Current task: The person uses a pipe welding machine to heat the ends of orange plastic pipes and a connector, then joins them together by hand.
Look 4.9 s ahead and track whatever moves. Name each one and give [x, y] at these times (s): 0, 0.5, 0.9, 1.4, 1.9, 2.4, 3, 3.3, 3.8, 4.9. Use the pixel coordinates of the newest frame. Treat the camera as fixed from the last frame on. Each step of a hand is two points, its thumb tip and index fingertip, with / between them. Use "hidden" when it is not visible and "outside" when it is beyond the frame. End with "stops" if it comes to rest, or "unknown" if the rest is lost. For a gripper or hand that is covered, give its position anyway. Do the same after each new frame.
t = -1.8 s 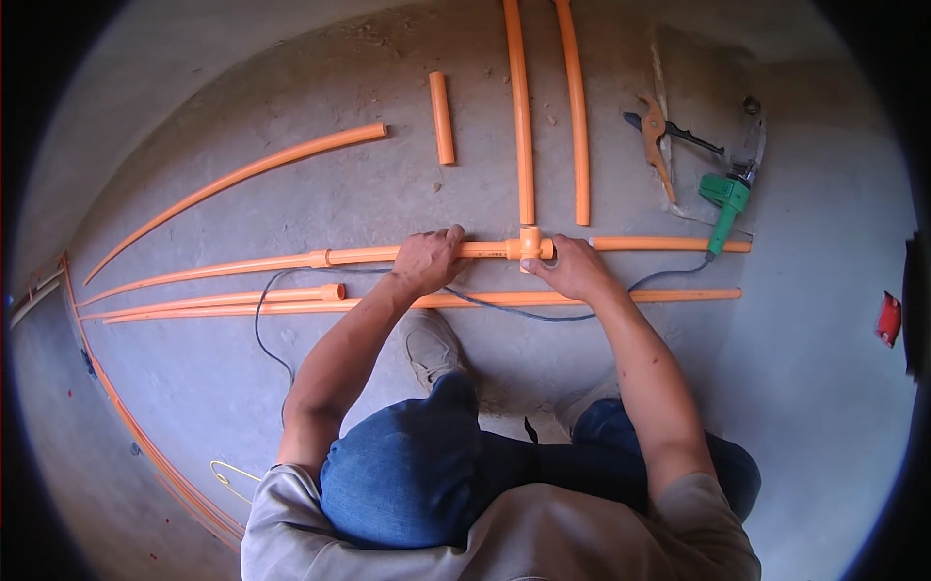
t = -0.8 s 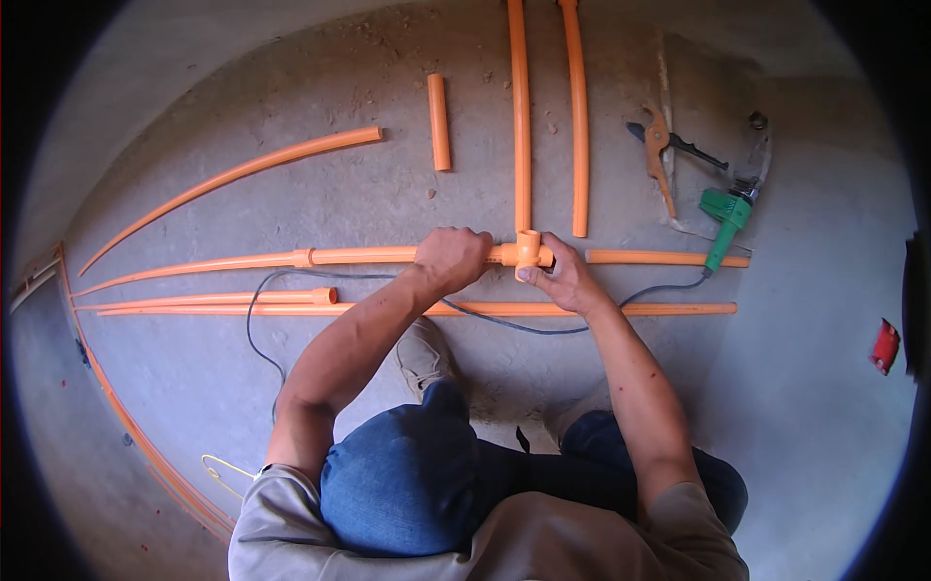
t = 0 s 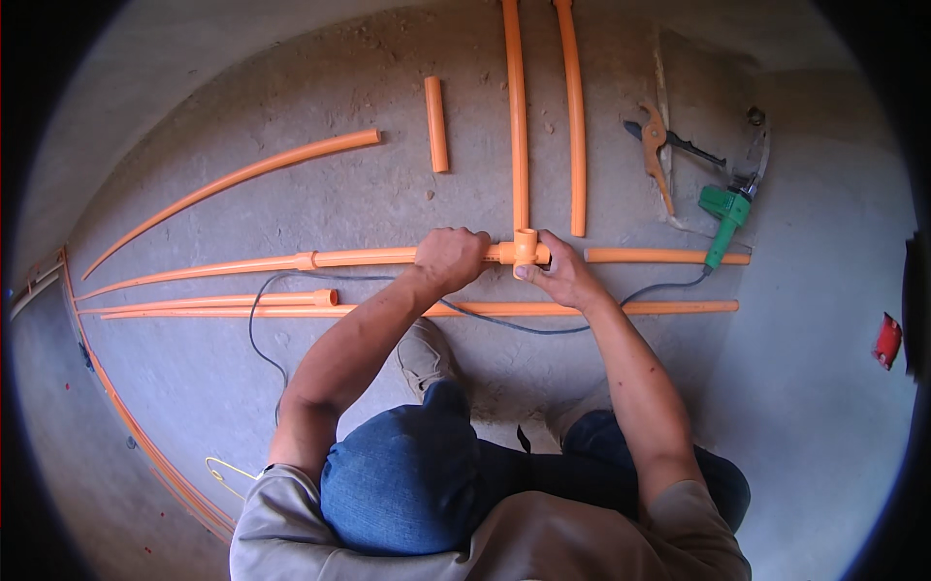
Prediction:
long orange pipe with cross connector: [356, 257] [363, 261] [366, 258] [367, 259] [306, 284] [264, 333] [321, 291] [368, 295] [369, 277] [356, 281]
left hand: [486, 261]/[473, 250] [488, 267]/[480, 250] [481, 259]/[480, 243] [486, 258]/[485, 242] [440, 277]/[436, 258] [319, 260]/[317, 250] [318, 371]/[325, 363] [366, 277]/[362, 254] [348, 259]/[346, 238] [342, 263]/[339, 243]
right hand: [512, 269]/[525, 241] [512, 274]/[529, 246] [512, 269]/[538, 241] [517, 262]/[544, 236] [541, 243]/[557, 236] [508, 251]/[516, 249] [526, 243]/[551, 213] [521, 265]/[553, 235] [514, 263]/[546, 241] [514, 263]/[540, 241]

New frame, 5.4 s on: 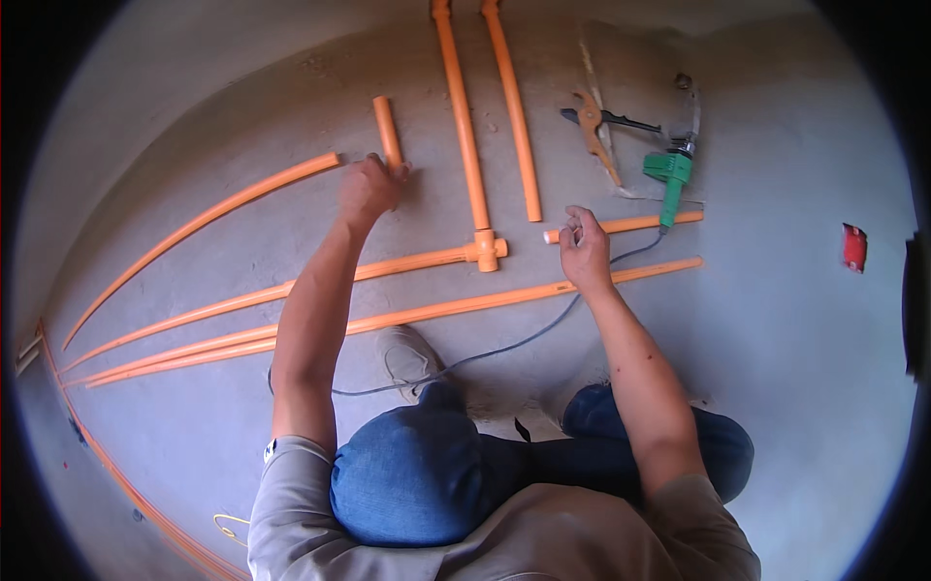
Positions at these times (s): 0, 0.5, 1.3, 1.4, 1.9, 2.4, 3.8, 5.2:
short orange pipe piece: [390, 138] [469, 213] [557, 241] [555, 240] [555, 243] [554, 235] [557, 225] [578, 225]
left hand: [407, 163]/[382, 170] [447, 236]/[439, 219] [451, 271]/[443, 247] [451, 272]/[445, 244] [464, 264]/[458, 234] [457, 264]/[455, 238] stops
right hand: [565, 223]/[569, 208] [550, 203]/[550, 177] [565, 248]/[558, 228] [564, 247]/[558, 227] [562, 248]/[554, 228] [558, 241]/[560, 224] [545, 236]/[567, 226] [567, 229]/[581, 224]

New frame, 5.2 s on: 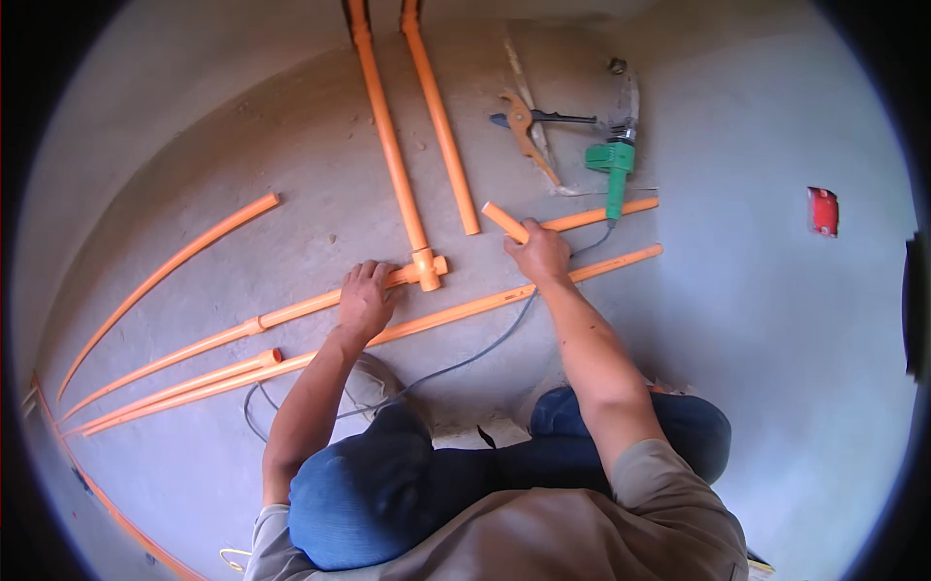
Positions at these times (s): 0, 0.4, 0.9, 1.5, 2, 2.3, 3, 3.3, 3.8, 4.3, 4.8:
long orange pipe with cross connector: [298, 309] [299, 308] [293, 309] [292, 313] [290, 314] [291, 309] [300, 308] [292, 309] [285, 323] [292, 313] [292, 313]
short orange pipe piece: [516, 231] [525, 231] [490, 252] [450, 255] [504, 246] [508, 257] [499, 262] [478, 267] [457, 251] [457, 257] [429, 309]
left hand: [397, 289]/[392, 265] [405, 290]/[399, 262] [410, 282]/[405, 257] [413, 286]/[403, 263] [414, 286]/[403, 264] [414, 280]/[404, 260] [414, 282]/[409, 255] [434, 290]/[427, 259] [420, 290]/[418, 277] [452, 278]/[442, 256] [447, 317]/[433, 304]
right hand: [508, 235]/[522, 228] [511, 234]/[527, 225] [483, 257]/[495, 247] [438, 271]/[446, 258] [503, 251]/[507, 238] [504, 262]/[511, 250] [507, 266]/[502, 255] [492, 270]/[482, 254] [469, 248]/[462, 237] [531, 146]/[520, 124] [622, 170]/[639, 180]

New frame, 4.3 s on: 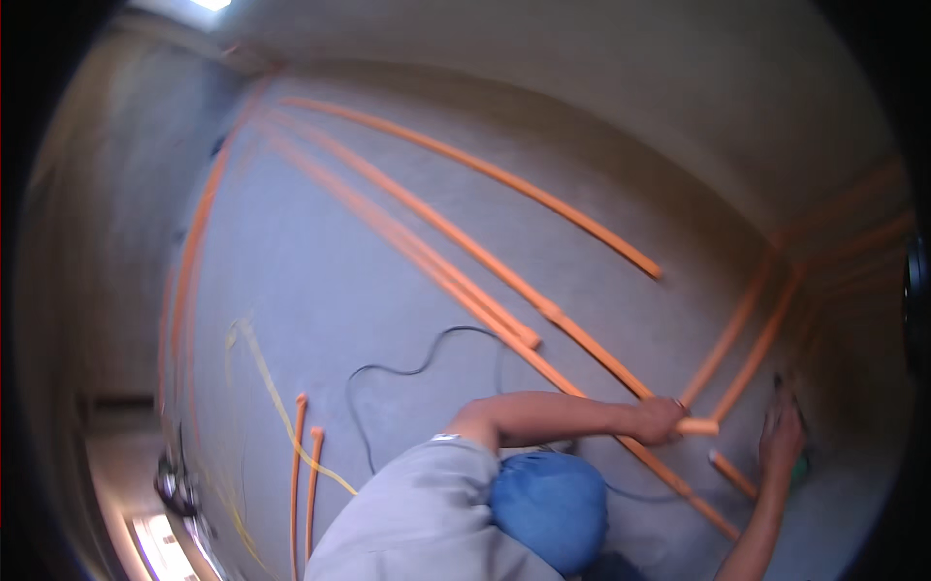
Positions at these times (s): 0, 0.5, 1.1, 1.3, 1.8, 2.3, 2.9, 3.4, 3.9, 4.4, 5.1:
short orange pipe piece: [687, 426] [637, 434] [627, 398] [635, 377] [661, 435] [720, 398] [700, 396] [791, 477] [859, 459] [836, 407] [830, 429]
green pipe welding machine: [801, 465] [801, 465] [806, 464] [830, 476] [778, 428] [727, 411] [689, 449] [732, 402] [734, 383] [679, 504] [647, 485]
left hand: [673, 434]/[678, 415] [642, 450]/[639, 433] [634, 408]/[625, 399] [643, 390]/[636, 384] [691, 425]/[692, 428] [691, 434]/[708, 410] [662, 462]/[672, 432] [687, 430]/[684, 424] [697, 435]/[689, 432] [628, 526]/[624, 526] [608, 517]/[603, 517]
right hand: [776, 408]/[784, 390] [783, 462]/[782, 476] [785, 465]/[785, 470] [802, 476]/[801, 478] [705, 445]/[702, 441] [657, 436]/[660, 412] [696, 393]/[679, 379] [820, 456]/[798, 455] [853, 452]/[852, 437] [840, 394]/[833, 383] [826, 421]/[818, 412]

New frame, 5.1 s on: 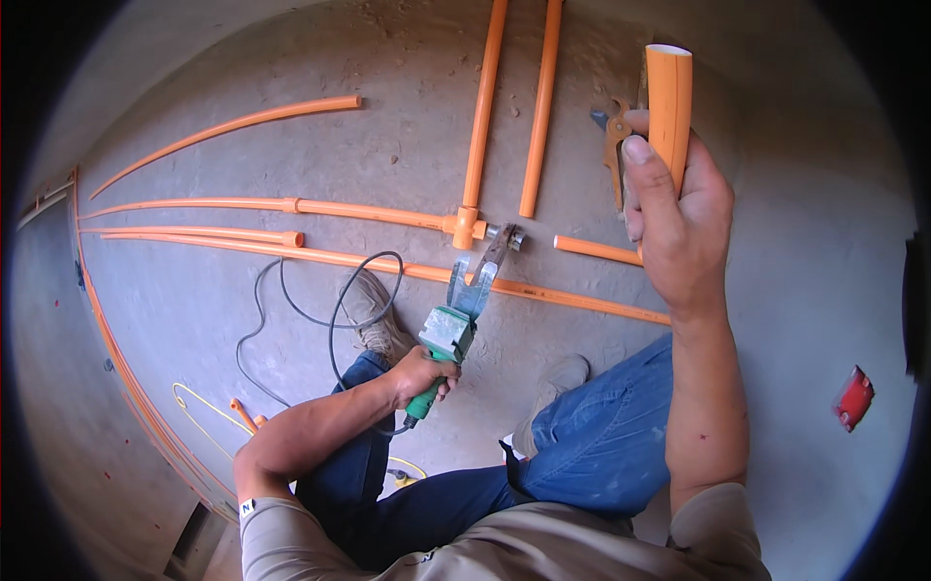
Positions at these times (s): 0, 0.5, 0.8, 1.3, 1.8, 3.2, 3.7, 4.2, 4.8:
short orange pipe piece: [666, 153] [659, 155] [631, 146] [577, 252] [555, 242] [552, 243] [554, 243] [554, 242] [562, 235]
green pipe welding machine: [452, 322] [450, 319] [467, 332] [473, 337] [469, 341] [475, 350] [475, 351] [474, 356] [483, 348]
left hand: [459, 368]/[456, 370] [460, 367]/[457, 370] [470, 376]/[467, 380] [477, 379]/[476, 383] [476, 380]/[477, 385] [481, 390]/[482, 389] [484, 391]/[484, 392] [482, 387]/[481, 389] [487, 370]/[485, 366]
right hand: [631, 138]/[627, 134] [622, 141]/[620, 142] [604, 148]/[614, 151] [575, 256]/[583, 246] [550, 248]/[560, 239] [544, 247]/[554, 240] [547, 245]/[555, 237] [545, 246]/[554, 237] [547, 238]/[559, 231]

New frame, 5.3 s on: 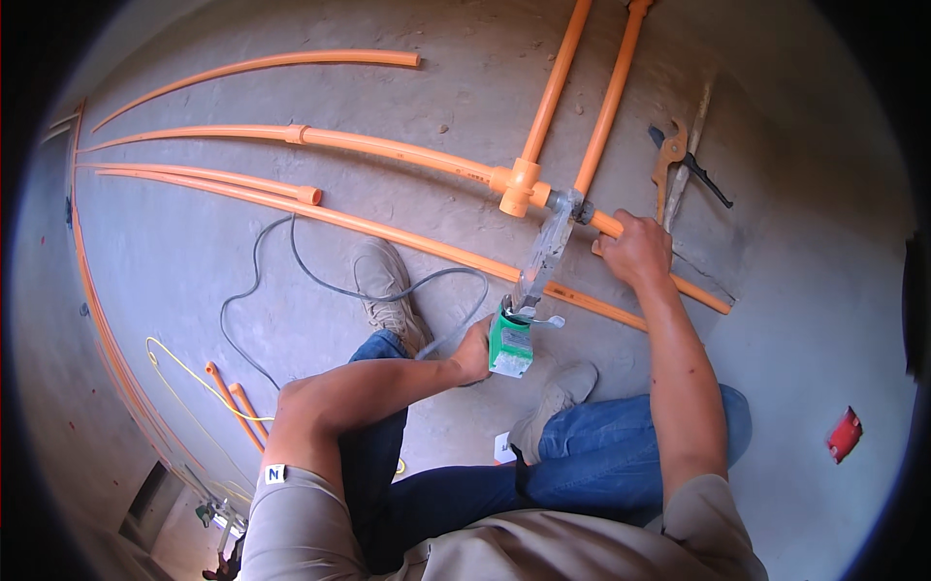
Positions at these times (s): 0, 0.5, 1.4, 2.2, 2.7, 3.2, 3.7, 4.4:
long orange pipe with cross connector: [364, 144] [364, 144] [364, 144] [364, 144] [376, 126] stops
short orange pipe piece: [623, 231] [624, 226] [632, 223] [612, 218] [562, 286] [480, 320] [525, 369] [533, 365]
green pipe welding machine: [514, 327] [513, 310] [516, 298] [511, 304] [506, 290] [493, 282] [516, 317] [527, 316]
left hand: [511, 324]/[521, 316] [505, 302]/[513, 290] [526, 306]/[534, 282] [468, 361]/[474, 348] [475, 176]/[491, 149] [484, 163]/[487, 152] [489, 164]/[500, 152] [488, 164]/[497, 152]
right hand: [606, 233]/[615, 224] [605, 226]/[614, 215] [619, 223]/[628, 214] [607, 218]/[614, 210] [544, 280]/[550, 288] [462, 316]/[498, 311] [493, 365]/[497, 349] [501, 369]/[500, 354]

